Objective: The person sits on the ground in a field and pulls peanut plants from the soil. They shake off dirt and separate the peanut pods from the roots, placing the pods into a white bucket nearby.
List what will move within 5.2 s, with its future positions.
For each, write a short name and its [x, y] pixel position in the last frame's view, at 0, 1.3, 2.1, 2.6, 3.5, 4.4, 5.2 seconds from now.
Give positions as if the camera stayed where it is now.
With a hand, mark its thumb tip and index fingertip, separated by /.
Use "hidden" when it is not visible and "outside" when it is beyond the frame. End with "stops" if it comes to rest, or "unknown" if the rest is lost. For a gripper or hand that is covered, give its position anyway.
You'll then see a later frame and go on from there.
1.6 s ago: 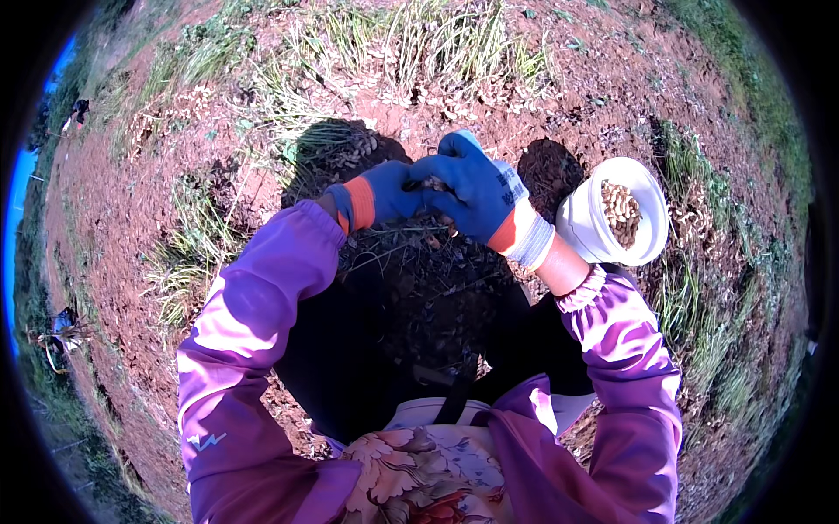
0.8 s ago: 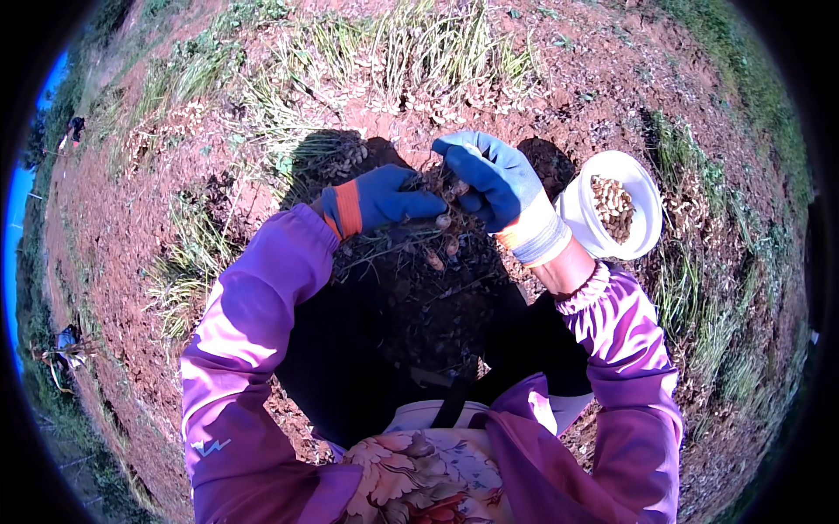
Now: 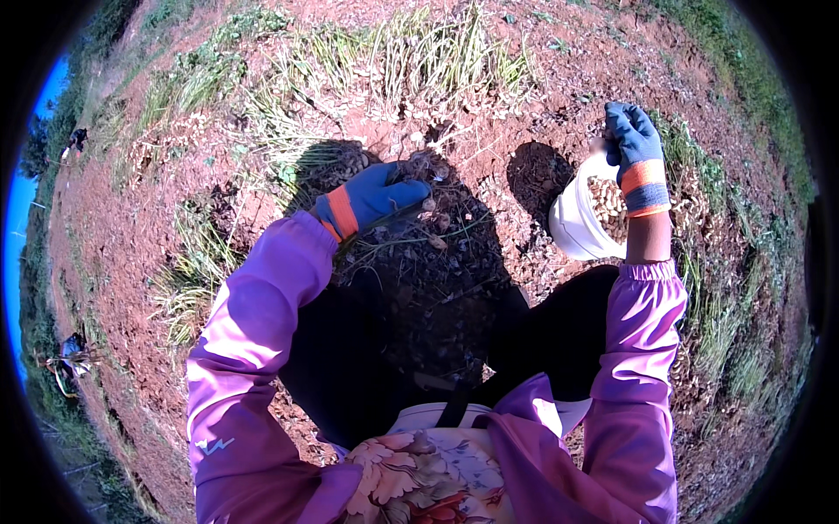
peanut plant with roots and pods: [417, 194] [417, 179] [417, 200] [429, 206] [398, 187] [400, 176] [404, 175]
handful of peanut pods: hidden hidden hidden hidden [483, 207] [447, 200] [457, 185]
left hand: [425, 188]/[428, 191] [427, 171]/[440, 169] [401, 202]/[422, 184] [422, 193]/[439, 191] [402, 172]/[409, 184] [396, 149]/[412, 156] [407, 155]/[416, 167]
right hand: [611, 110]/[611, 111] [504, 141]/[522, 134] [445, 178]/[418, 171] [458, 186]/[425, 180] [482, 179]/[474, 175] [434, 213]/[427, 192] [439, 199]/[442, 183]

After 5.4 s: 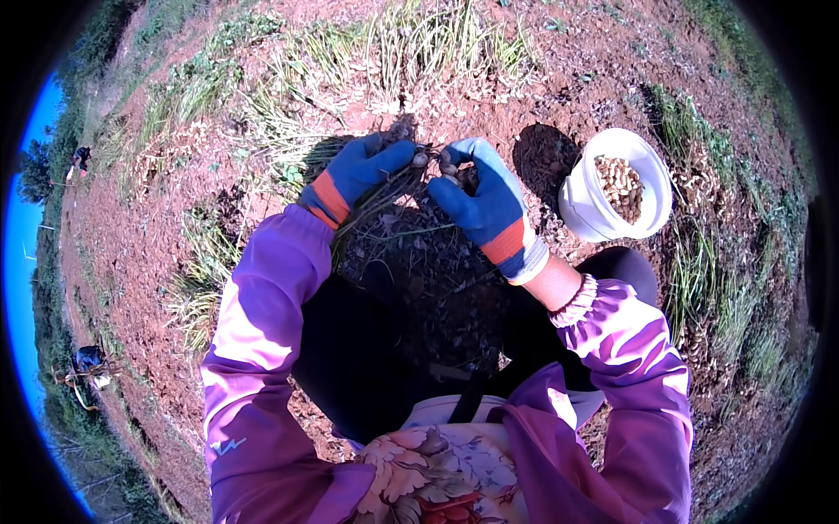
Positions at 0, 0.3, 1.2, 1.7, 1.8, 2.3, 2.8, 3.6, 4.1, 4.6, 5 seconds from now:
peanut plant with roots and pods: [404, 160] [409, 156] [413, 156] [413, 156] [413, 156] [416, 162] [416, 159] [369, 147] [392, 154] [399, 172] [415, 190]
handful of peanut pods: [455, 170] [448, 168] [456, 161] [456, 161] [461, 158] [479, 172] [471, 152] hidden hidden hidden hidden
left hand: [410, 145]/[418, 154] [421, 150]/[425, 160] [431, 179]/[436, 163] [427, 177]/[423, 159] [429, 172]/[425, 157] [431, 180]/[434, 167] [431, 182]/[434, 169] [384, 171]/[390, 155] [409, 173]/[396, 152] [407, 195]/[401, 172] [420, 217]/[409, 186]
right hand: [440, 184]/[447, 161] [438, 178]/[440, 152] [442, 171]/[445, 145] [444, 168]/[444, 145] [445, 168]/[447, 150] [471, 159]/[467, 147] [452, 165]/[456, 158] [533, 137]/[533, 131] [417, 189]/[415, 183] [417, 226]/[421, 223] [443, 241]/[443, 233]

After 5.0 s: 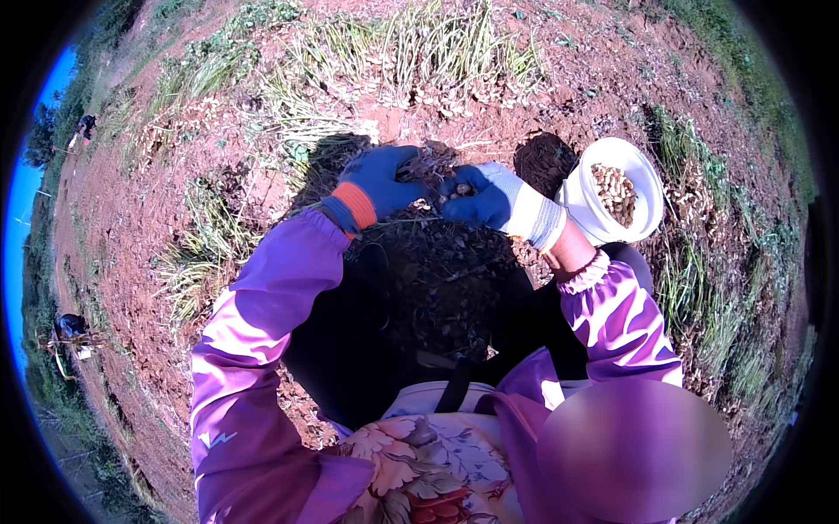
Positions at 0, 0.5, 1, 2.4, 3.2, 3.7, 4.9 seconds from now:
peanut plant with roots and pods: [423, 168] [443, 195] [420, 202] [209, 206] [184, 285] hidden hidden
left hand: [427, 191]/[418, 163] [444, 211]/[438, 182] [421, 210]/[414, 176] [222, 182]/[215, 168] [197, 329]/[184, 299] [294, 214]/[293, 208] [388, 177]/[384, 171]
right hand: [447, 212]/[447, 205] [475, 220]/[465, 209] [433, 234]/[429, 221] [625, 156]/[626, 146] [581, 182]/[576, 177] [569, 206]/[563, 200] [582, 216]/[573, 213]

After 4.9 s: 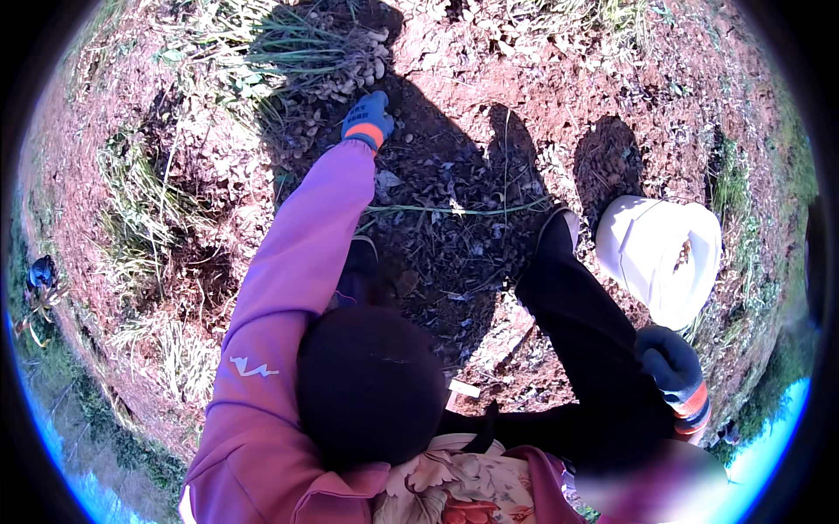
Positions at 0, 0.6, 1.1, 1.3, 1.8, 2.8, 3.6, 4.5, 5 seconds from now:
peanut plant with long green stems and pod cluster: [334, 65] [334, 65] [334, 65] [343, 60] [334, 79] [331, 110] [324, 156] [325, 184] [330, 192]
left hand: [387, 116]/[381, 104] [572, 232]/[566, 218] [386, 60]/[388, 81] [347, 53]/[348, 68] [305, 91]/[309, 89] [321, 115]/[320, 118] [289, 187]/[306, 176] [278, 200]/[294, 208] [272, 205]/[285, 206]
right hand: [651, 355]/[644, 340] [578, 272]/[584, 233] [688, 234]/[690, 228] [703, 275]/[716, 258] [676, 254]/[682, 225] [657, 265]/[657, 240] [485, 237]/[472, 209] [348, 140]/[360, 133] [367, 170]/[368, 162]

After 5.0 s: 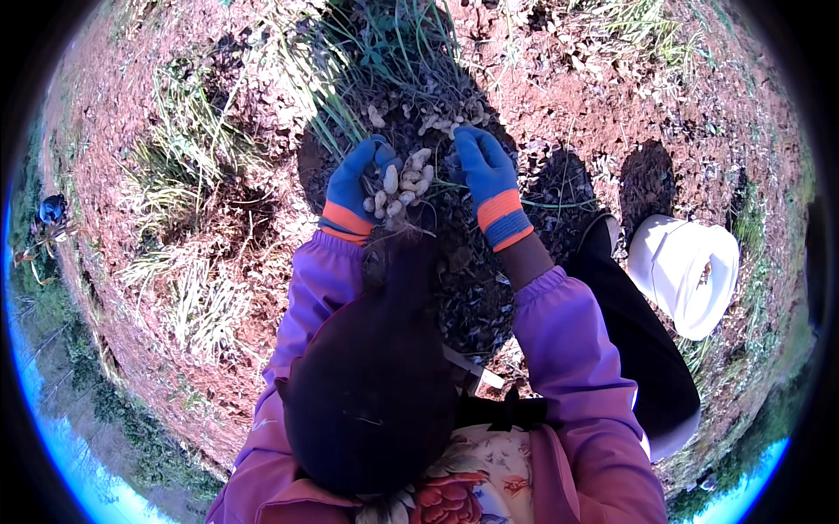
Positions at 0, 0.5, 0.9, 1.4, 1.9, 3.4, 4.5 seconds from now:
peanut plant with long green stems and pod cluster: [380, 168] [413, 167] [460, 161] [657, 218] [678, 294] [661, 229] [644, 193]
left hand: [365, 145]/[380, 148] [403, 135]/[422, 141] [457, 103]/[473, 117] [686, 120]/[679, 150] [675, 177]/[669, 204] [675, 164]/[675, 185] [671, 146]/[669, 159]
right hand: [464, 136]/[462, 131] [440, 173]/[456, 141] [477, 182]/[497, 141] [678, 240]/[675, 190] [711, 302]/[710, 289] [691, 242]/[684, 241] [679, 198]/[671, 193]

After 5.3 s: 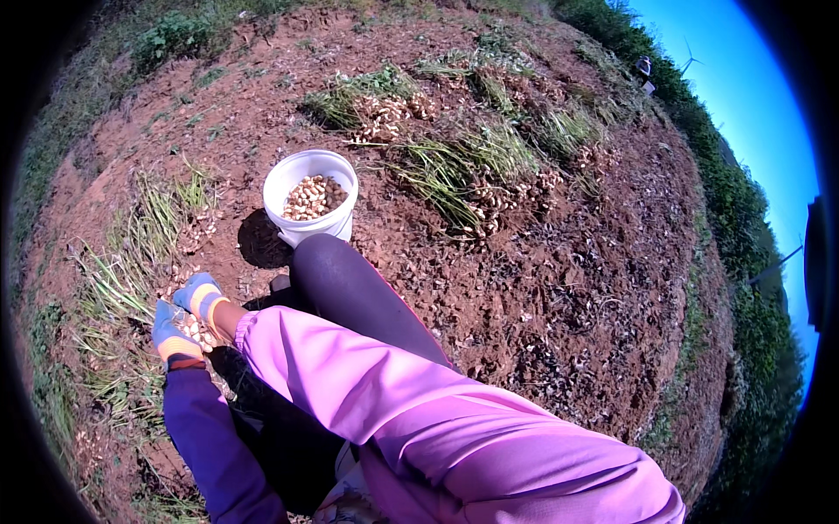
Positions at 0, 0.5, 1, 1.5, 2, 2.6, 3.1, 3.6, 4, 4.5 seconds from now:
peanut plant with long green stems and pod cluster: [176, 320] [173, 321] [179, 321] [184, 332] [173, 339] [174, 321] [171, 332] [177, 327] [180, 328] [169, 325]
left hand: [162, 300]/[173, 298] [160, 301]/[172, 293] [162, 295]/[174, 292] [161, 302]/[173, 316] [150, 316]/[162, 313] [160, 314]/[174, 306] [162, 317]/[182, 310] [157, 313]/[173, 309] [165, 305]/[180, 308] [150, 308]/[158, 308]
right hand: [180, 307]/[185, 298] [181, 305]/[179, 300] [180, 295]/[190, 292] [241, 183]/[248, 182] [213, 240]/[210, 228] [184, 342]/[181, 319] [177, 344]/[173, 341] [191, 344]/[184, 351] [201, 357]/[202, 360] [222, 318]/[230, 324]

